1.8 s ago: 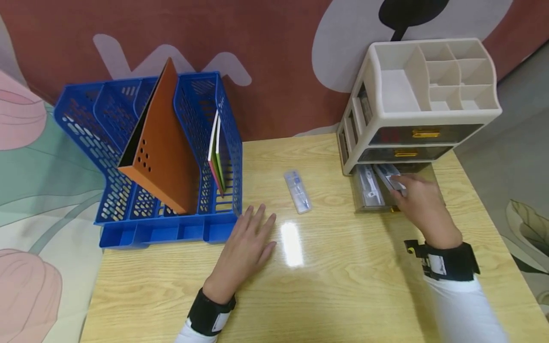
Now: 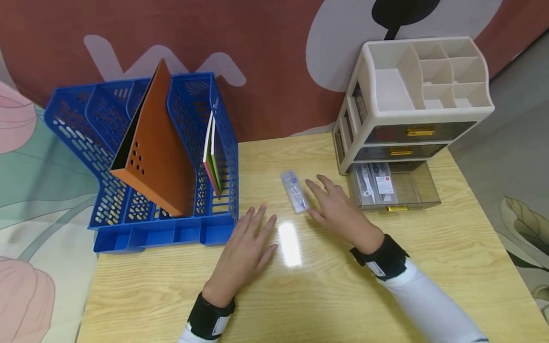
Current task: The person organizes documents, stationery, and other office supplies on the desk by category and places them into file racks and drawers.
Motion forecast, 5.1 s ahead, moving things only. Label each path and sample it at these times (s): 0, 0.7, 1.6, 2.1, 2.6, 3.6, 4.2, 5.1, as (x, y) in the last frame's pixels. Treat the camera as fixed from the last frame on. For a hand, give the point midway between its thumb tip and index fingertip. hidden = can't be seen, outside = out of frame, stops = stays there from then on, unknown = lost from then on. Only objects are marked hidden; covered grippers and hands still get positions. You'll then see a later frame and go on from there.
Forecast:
clear bluish plastic compass case: (295, 191) (292, 186) (325, 187) (379, 186) (408, 180) (402, 182) stops
left hand: (277, 232) (283, 233) (283, 225) (291, 220) (296, 224) (281, 231) (277, 229) (280, 235)
right hand: (310, 195) (298, 195) (332, 198) (386, 200) (413, 189) (409, 184) (431, 200) (413, 206)

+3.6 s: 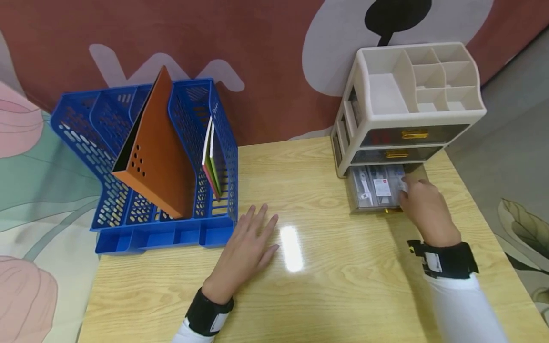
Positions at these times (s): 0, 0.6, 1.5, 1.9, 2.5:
translucent gray drawer with gold handle: (390, 190) (390, 190) (390, 190) (393, 186) (386, 173)
right hand: (406, 186) (427, 202) (409, 208) (408, 199) (397, 175)

